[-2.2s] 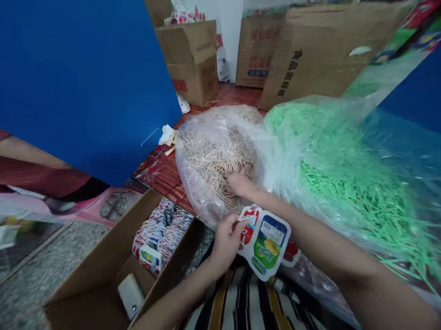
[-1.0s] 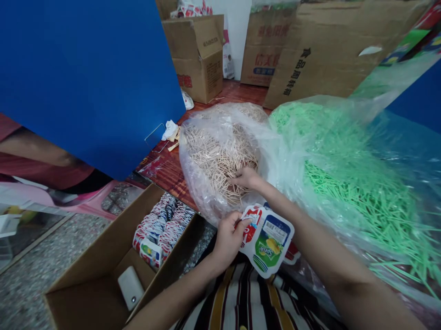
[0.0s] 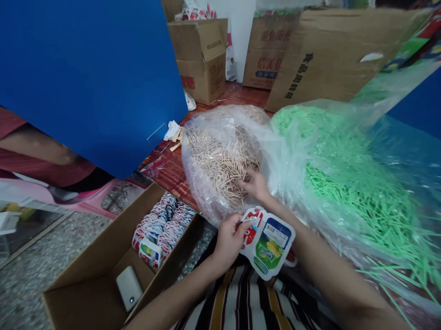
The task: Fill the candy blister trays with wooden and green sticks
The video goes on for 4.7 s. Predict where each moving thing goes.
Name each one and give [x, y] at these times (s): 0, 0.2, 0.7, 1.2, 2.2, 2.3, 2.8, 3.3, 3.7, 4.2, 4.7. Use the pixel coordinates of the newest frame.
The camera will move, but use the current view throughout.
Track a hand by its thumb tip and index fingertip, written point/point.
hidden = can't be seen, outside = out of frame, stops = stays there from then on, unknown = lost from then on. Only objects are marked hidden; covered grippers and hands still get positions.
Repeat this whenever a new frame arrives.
cola and lemon print candy pouch: [265, 240] [265, 241] [266, 238] [267, 221] [269, 222] [270, 221] [267, 219] [264, 212] [263, 212] [262, 212] [263, 218]
bunch of beige sticks: hidden hidden [250, 175] [263, 176] [272, 176] [273, 175] [266, 178] [257, 178] [254, 179] [254, 181] hidden
left hand: [250, 222]/[249, 227] [250, 222]/[249, 227] [251, 218]/[249, 225] [255, 204]/[252, 209] [259, 204]/[255, 208] [258, 203]/[255, 207] [257, 201]/[254, 203] [253, 199]/[247, 199] [251, 200]/[247, 200] [251, 202]/[246, 202] [248, 199]/[248, 203]

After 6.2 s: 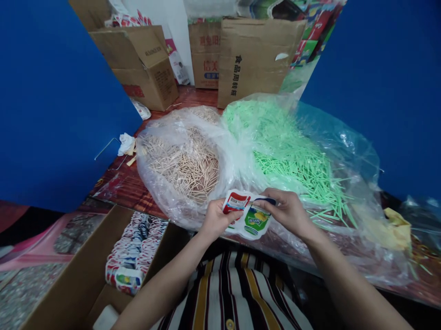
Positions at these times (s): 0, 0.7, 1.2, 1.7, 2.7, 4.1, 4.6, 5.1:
cola and lemon print candy pouch: [246, 214] [252, 221] [253, 223] [251, 224] [246, 220] [246, 220] [245, 224] [253, 220]
left hand: [245, 213]/[242, 209] [247, 222]/[250, 210] [246, 222]/[250, 216] [250, 227]/[250, 222] [259, 212]/[255, 208] [253, 214]/[248, 216] [256, 217]/[252, 215] [260, 212]/[258, 210]
right hand: [256, 201]/[259, 206] [275, 229]/[266, 223] [281, 229]/[271, 227] [275, 227]/[268, 224] [261, 211]/[261, 206] [275, 174]/[282, 168] [284, 172]/[292, 172] [291, 168]/[290, 174]

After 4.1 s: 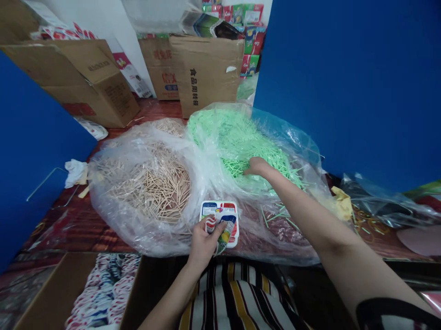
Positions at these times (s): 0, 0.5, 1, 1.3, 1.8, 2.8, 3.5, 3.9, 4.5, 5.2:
cola and lemon print candy pouch: [220, 231] [219, 235] [227, 228] [227, 228] [229, 223] [231, 230] [227, 229] [228, 230] [226, 223] [230, 220]
bunch of green sticks: hidden hidden [263, 168] [263, 171] [268, 169] [261, 187] [241, 201] hidden hidden hidden
left hand: [225, 223]/[221, 226] [228, 225]/[226, 224] [232, 219]/[231, 217] [232, 218]/[231, 217] [232, 219]/[228, 217] [236, 222]/[235, 220] [232, 219]/[231, 216] [231, 219]/[229, 218] [225, 218]/[224, 218] [229, 218]/[226, 214]
right hand: [244, 175]/[250, 169] [252, 173]/[258, 171] [254, 169]/[257, 174] [255, 172]/[255, 175] [262, 165]/[260, 171] [260, 183]/[261, 181] [237, 206]/[232, 205] [235, 219]/[226, 205] [232, 228]/[231, 211] [239, 219]/[238, 213]

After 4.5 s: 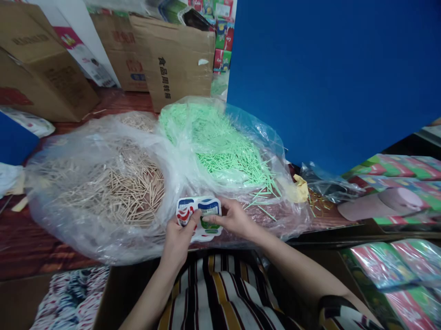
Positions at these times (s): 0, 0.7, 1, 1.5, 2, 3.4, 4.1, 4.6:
cola and lemon print candy pouch: [199, 217] [208, 213] [211, 211] [206, 212] [211, 214] [269, 204] [235, 219] [235, 219]
left hand: [200, 212]/[199, 212] [203, 212]/[201, 208] [201, 212]/[200, 210] [202, 216]/[199, 211] [208, 219]/[206, 213] [212, 219]/[214, 217] [214, 220]/[214, 213] [216, 203]/[217, 198]
right hand: [206, 221]/[206, 204] [213, 211]/[213, 206] [213, 209]/[213, 204] [211, 217]/[212, 211] [218, 220]/[219, 216] [272, 207]/[270, 202] [268, 187]/[274, 184] [254, 171]/[255, 171]

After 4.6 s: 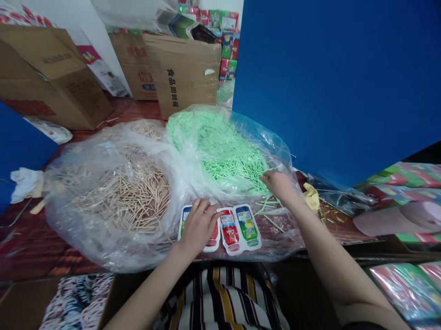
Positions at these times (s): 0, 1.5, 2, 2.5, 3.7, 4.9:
stack of printed candy pouches: [200, 227] [200, 227] [200, 227] [200, 227] [200, 227] [183, 235]
left hand: [220, 213]/[221, 207] [213, 158]/[208, 153] [220, 157]/[217, 155] [236, 163]/[233, 153] [205, 191]/[205, 192] [190, 222]/[175, 212]
right hand: [260, 179]/[260, 179] [213, 129]/[214, 127] unknown

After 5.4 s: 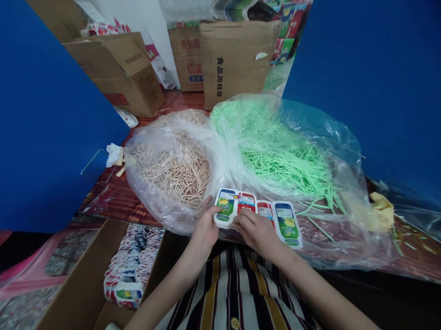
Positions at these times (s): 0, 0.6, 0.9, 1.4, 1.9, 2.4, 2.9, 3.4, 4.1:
stack of printed candy pouches: [235, 209] [232, 208] [215, 191] [238, 210] [241, 211] [230, 213] [238, 217] [239, 218] [238, 225]
left hand: [222, 207]/[213, 195] [226, 207]/[227, 200] [212, 196]/[212, 186] [228, 208]/[225, 198] [231, 214]/[228, 206] [225, 208]/[230, 203] [229, 213]/[226, 207] [230, 215]/[220, 199] [219, 203]/[224, 206]
right hand: [234, 225]/[234, 225] [234, 244]/[234, 248] [255, 264]/[250, 270] [313, 276]/[304, 269] [255, 209]/[252, 201] [232, 209]/[226, 213] [229, 201]/[230, 194] [232, 196]/[232, 200] [235, 200]/[229, 199]

